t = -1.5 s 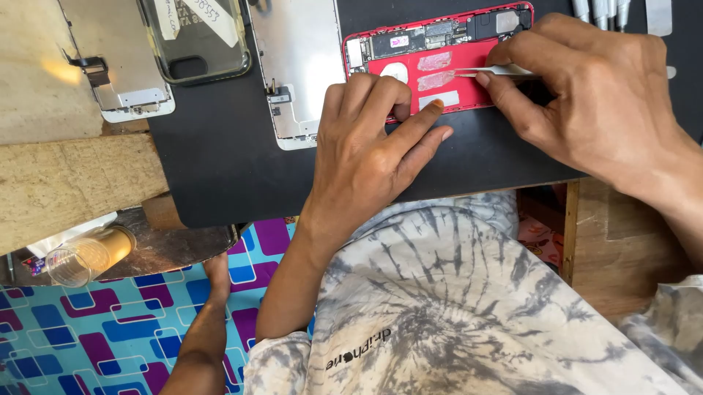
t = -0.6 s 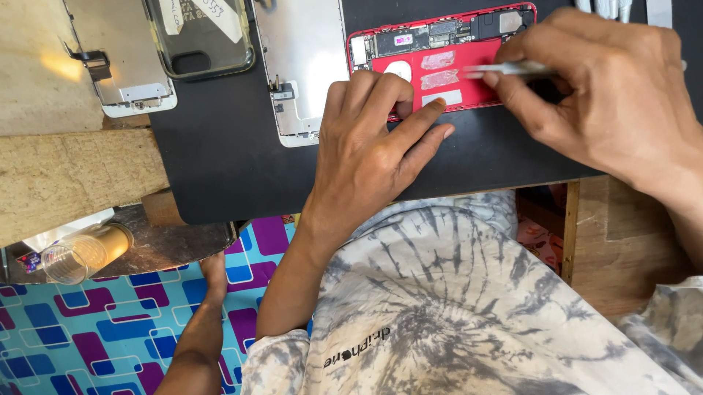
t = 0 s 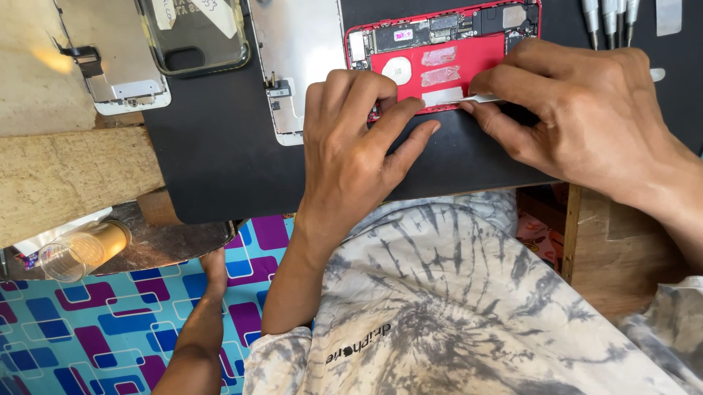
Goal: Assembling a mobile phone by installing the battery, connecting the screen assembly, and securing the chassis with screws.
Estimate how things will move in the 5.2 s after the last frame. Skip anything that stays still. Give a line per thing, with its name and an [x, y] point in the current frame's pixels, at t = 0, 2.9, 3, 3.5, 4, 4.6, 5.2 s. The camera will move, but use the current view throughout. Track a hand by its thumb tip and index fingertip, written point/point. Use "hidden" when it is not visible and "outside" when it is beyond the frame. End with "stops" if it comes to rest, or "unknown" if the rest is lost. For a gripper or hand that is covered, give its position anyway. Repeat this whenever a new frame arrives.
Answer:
small metal tweezers: [489, 99] outside outside stops
black phone battery: hidden hidden [429, 79] [447, 70] [449, 63] stops
left hand: [439, 118]/[411, 106] [408, 111]/[386, 58] [403, 99]/[404, 82] [401, 91]/[412, 76] [400, 91]/[416, 70] [393, 86]/[410, 67] [387, 91]/[403, 68]
right hand: [475, 101]/[489, 84] [454, 51]/[475, 38] [445, 81]/[465, 70] [492, 90]/[500, 84] [493, 67]/[505, 80] [488, 66]/[490, 55] [495, 66]/[469, 21]

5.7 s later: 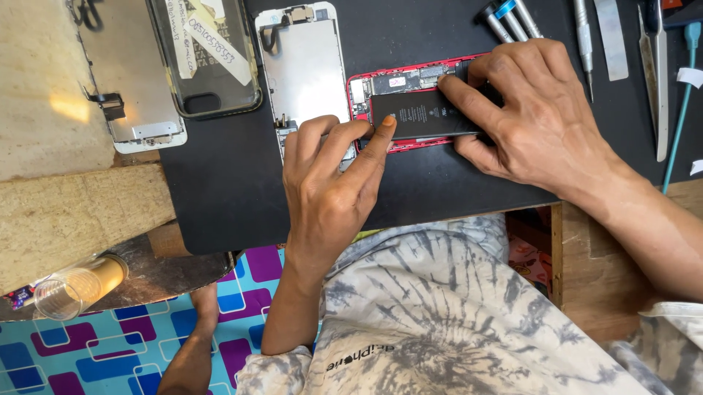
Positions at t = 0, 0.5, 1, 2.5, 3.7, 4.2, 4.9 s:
white phone screen assembly: [304, 79] [304, 79] [304, 79] [308, 89] [282, 157] [302, 87] [295, 87]
left hand: [380, 135]/[393, 118] [387, 135]/[396, 124] [382, 140]/[398, 125] [321, 172]/[259, 140] [355, 206]/[247, 79] [347, 163]/[325, 75] [329, 161]/[331, 146]
right hand: [447, 134]/[446, 76] [473, 140]/[470, 90] [494, 136]/[468, 91] [327, 46]/outside [386, 120]/[375, 101] [403, 140]/[400, 106] [381, 137]/[375, 87]

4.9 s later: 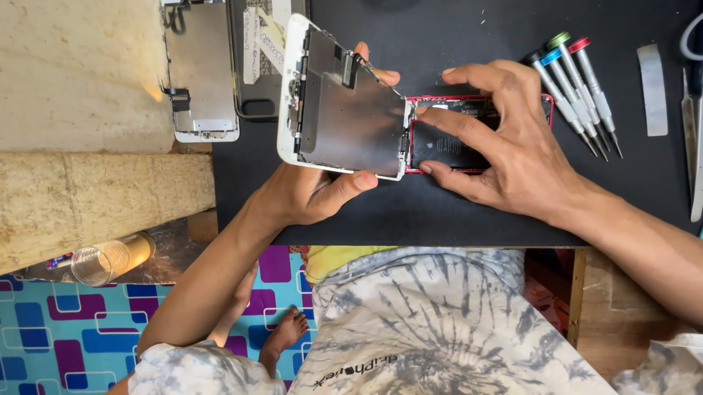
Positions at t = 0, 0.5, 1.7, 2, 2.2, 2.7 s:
white phone screen assembly: [345, 105] [347, 106] [393, 108] [403, 110] [404, 105] [346, 93]
left hand: [369, 176]/[372, 163] [358, 170]/[394, 128] [396, 187]/[389, 74] [405, 183]/[390, 76] [405, 180]/[405, 75] [356, 150]/[393, 92]
right hand: [420, 161]/[422, 115] [431, 132]/[425, 110] [431, 134]/[425, 107] [435, 128]/[432, 108] [471, 107]/[459, 88] [544, 91]/[542, 80]

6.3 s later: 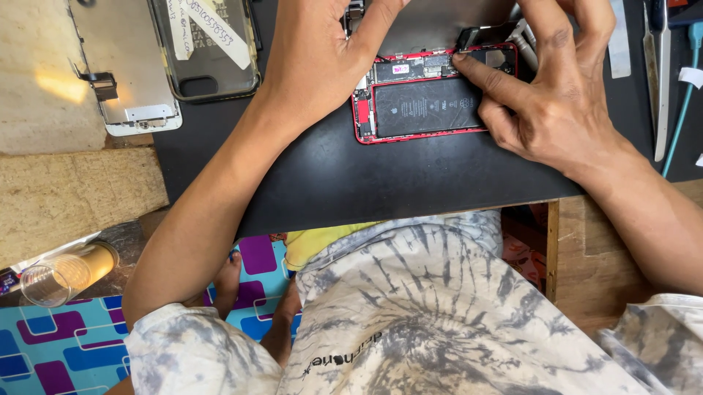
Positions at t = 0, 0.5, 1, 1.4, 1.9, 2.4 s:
right hand: [492, 74]/[456, 53] [467, 91]/[457, 56] [472, 84]/[465, 59] [476, 87]/[460, 63] [468, 87]/[459, 61] [469, 84]/[461, 62]

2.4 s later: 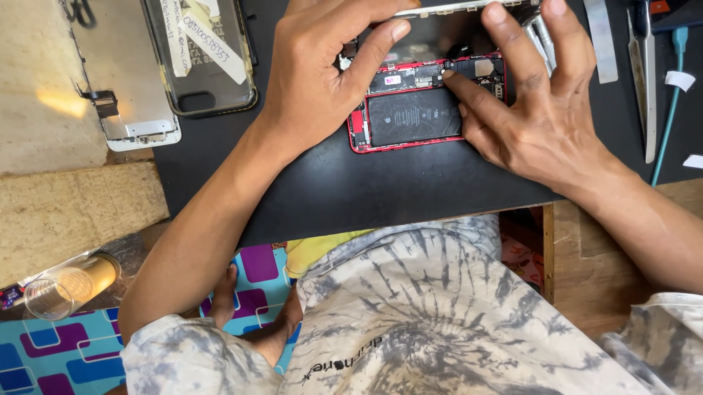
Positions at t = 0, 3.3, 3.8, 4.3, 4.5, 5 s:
white phone screen assembly: [439, 31] hidden [409, 44] [409, 43] [425, 40] [444, 31]
right hand: [461, 92]/[452, 71] [361, 75]/[365, 86] [362, 76]/[358, 84] [368, 77]/[367, 84] [366, 87]/[369, 83] [370, 82]/[362, 74]

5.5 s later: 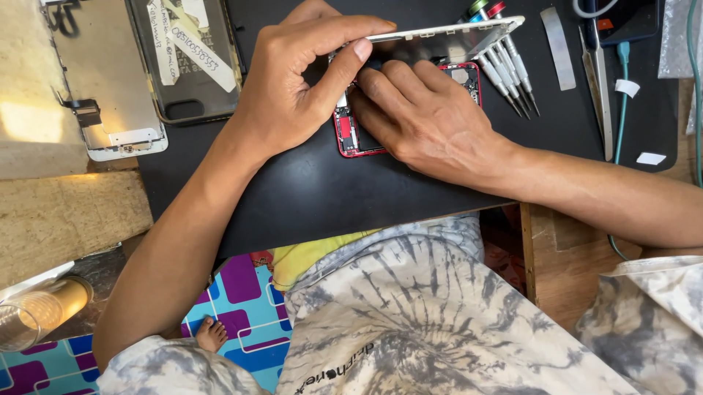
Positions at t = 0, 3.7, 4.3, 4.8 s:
white phone screen assembly: [426, 43] hidden [411, 55] [421, 59]
right hand: [366, 91]/[354, 84] [446, 150]/[443, 123] [410, 194]/[403, 133] [440, 182]/[438, 127]

